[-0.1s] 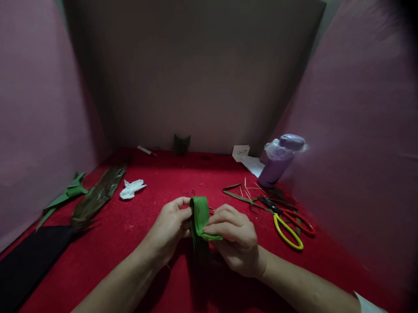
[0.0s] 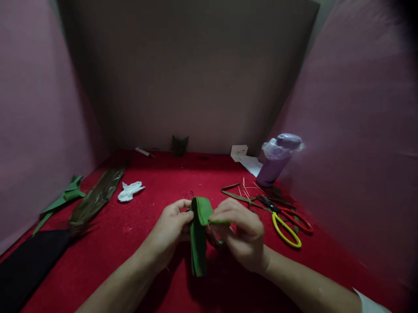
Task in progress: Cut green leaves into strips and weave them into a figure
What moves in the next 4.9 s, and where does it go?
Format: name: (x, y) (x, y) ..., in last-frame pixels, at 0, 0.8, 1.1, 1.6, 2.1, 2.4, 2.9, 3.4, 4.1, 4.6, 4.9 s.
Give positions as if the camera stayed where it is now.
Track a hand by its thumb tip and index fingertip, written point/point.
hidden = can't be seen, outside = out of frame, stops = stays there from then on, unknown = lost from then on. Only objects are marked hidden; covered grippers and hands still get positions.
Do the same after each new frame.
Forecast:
broad matte green leaf strip: (201, 222) (214, 236) (212, 228) (216, 231) (218, 225) (218, 235) (217, 237) (287, 208) (209, 223) (198, 215) (202, 213)
left hand: (199, 215)/(201, 210) (217, 220)/(213, 232) (213, 215)/(212, 221) (219, 221)/(219, 228) (220, 220)/(220, 227) (218, 218)/(220, 226) (213, 214)/(217, 219) (209, 209)/(213, 221) (205, 209)/(204, 213) (195, 199)/(193, 201) (199, 201)/(199, 202)
right hand: (215, 223)/(211, 224) (221, 187)/(221, 190) (214, 202)/(218, 212) (218, 206)/(220, 214) (219, 206)/(219, 212) (220, 207)/(221, 213) (217, 208)/(220, 216) (252, 197)/(254, 194) (223, 227)/(212, 233) (201, 231)/(206, 239) (204, 233)/(212, 238)

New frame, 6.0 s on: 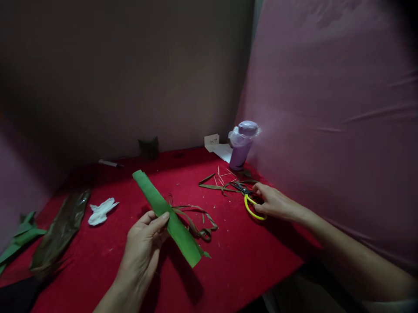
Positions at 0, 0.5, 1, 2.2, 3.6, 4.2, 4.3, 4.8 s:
broad matte green leaf strip: (170, 219) (164, 217) (158, 212) (179, 214) (132, 211) (121, 202) (124, 204) (131, 202)
scissors with yellow and red handles: (251, 198) (236, 233) (208, 252) (215, 236) (187, 234) (192, 241) stops
left hand: (171, 215)/(167, 211) (169, 215)/(162, 213) (169, 213)/(158, 214) (185, 216)/(185, 224) (138, 211)/(129, 208) (130, 204)/(118, 202) (130, 205)/(119, 203) (140, 204)/(133, 199)
right hand: (257, 202)/(254, 195) (221, 238)/(222, 219) (194, 255)/(194, 230) (192, 230)/(196, 221) (187, 262)/(174, 254) (190, 263)/(191, 252) (190, 264)/(193, 252) (186, 273)/(192, 257)

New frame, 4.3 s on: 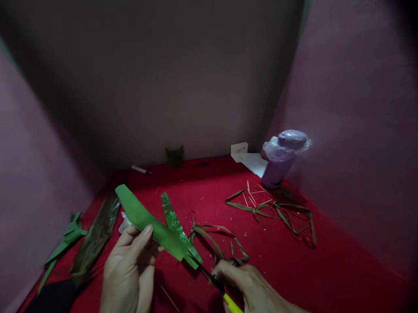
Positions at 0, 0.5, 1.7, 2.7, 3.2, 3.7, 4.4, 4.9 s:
broad matte green leaf strip: (150, 226) (158, 225) (164, 226) (163, 226) (167, 227) (169, 227) (173, 230) (178, 233)
left hand: (156, 227)/(146, 224) (166, 230)/(159, 221) (175, 234)/(168, 227) (175, 232)/(167, 224) (178, 235)/(172, 227) (183, 237)/(177, 228) (186, 240)/(176, 230) (192, 245)/(185, 234)
right hand: (219, 312)/(222, 296) outside/(222, 303) outside/(221, 303) outside/(223, 312) outside/(221, 306) outside/(217, 304) outside/(220, 307) outside/(219, 307)

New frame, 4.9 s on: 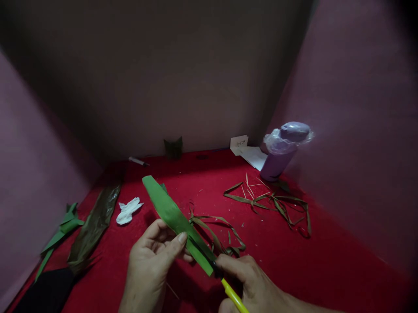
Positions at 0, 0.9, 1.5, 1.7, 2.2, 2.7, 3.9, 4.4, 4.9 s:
broad matte green leaf strip: (177, 223) (184, 228) (184, 228) (186, 228) (190, 231) (184, 230) (185, 230) (185, 232) (189, 234)
left hand: (191, 234)/(183, 224) (193, 236)/(190, 227) (195, 236)/(192, 230) (197, 238)/(193, 231) (201, 242)/(196, 235) (186, 229)/(186, 225) (185, 230)/(185, 223) (186, 230)/(183, 226) (191, 233)/(187, 229)
right hand: outside/(217, 293) outside/(214, 284) outside/(214, 289) outside/(203, 278) outside/(201, 278) (209, 310)/(218, 292) (212, 312)/(215, 278) stops

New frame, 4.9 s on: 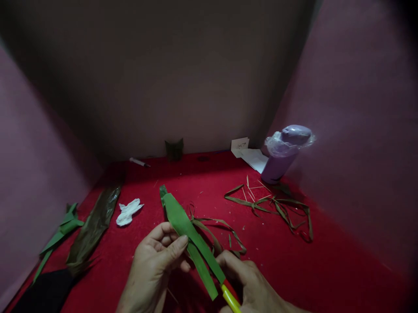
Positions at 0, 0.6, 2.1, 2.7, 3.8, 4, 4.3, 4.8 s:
left hand: (192, 236)/(187, 232) (193, 238)/(190, 233) (200, 243)/(194, 234) (203, 246)/(197, 232) (210, 249)/(199, 234) (210, 252)/(203, 236) (184, 227)/(188, 225) (189, 234)/(186, 234)
right hand: outside/(216, 284) outside/(218, 282) (210, 306)/(209, 269) (210, 296)/(216, 281) (210, 296)/(217, 279) (211, 299)/(219, 280) (211, 304)/(220, 285) outside/(207, 264)

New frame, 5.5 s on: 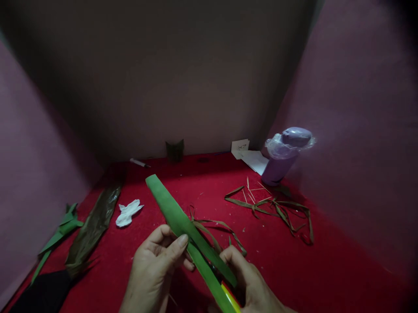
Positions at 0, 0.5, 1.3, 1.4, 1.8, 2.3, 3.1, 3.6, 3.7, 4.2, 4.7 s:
broad matte green leaf strip: (188, 234) (189, 235) (189, 236) (189, 236) (190, 237) (191, 239) (193, 241) (195, 240) (195, 240) (197, 242) (195, 237)
left hand: (192, 235)/(187, 235) (191, 237)/(188, 240) (191, 238)/(188, 241) (192, 238)/(189, 241) (192, 239)/(188, 244) (191, 236)/(187, 249) (193, 239)/(188, 252) (197, 241)/(194, 254) (198, 242)/(194, 252) (194, 236)/(194, 246) (194, 237)/(192, 249)
right hand: outside/(223, 275) outside/(222, 274) outside/(206, 281) outside/(207, 284) (214, 312)/(214, 300) (212, 311)/(220, 301) outside/(208, 271) outside/(210, 270) (210, 309)/(210, 268) (210, 309)/(209, 268) outside/(207, 266)

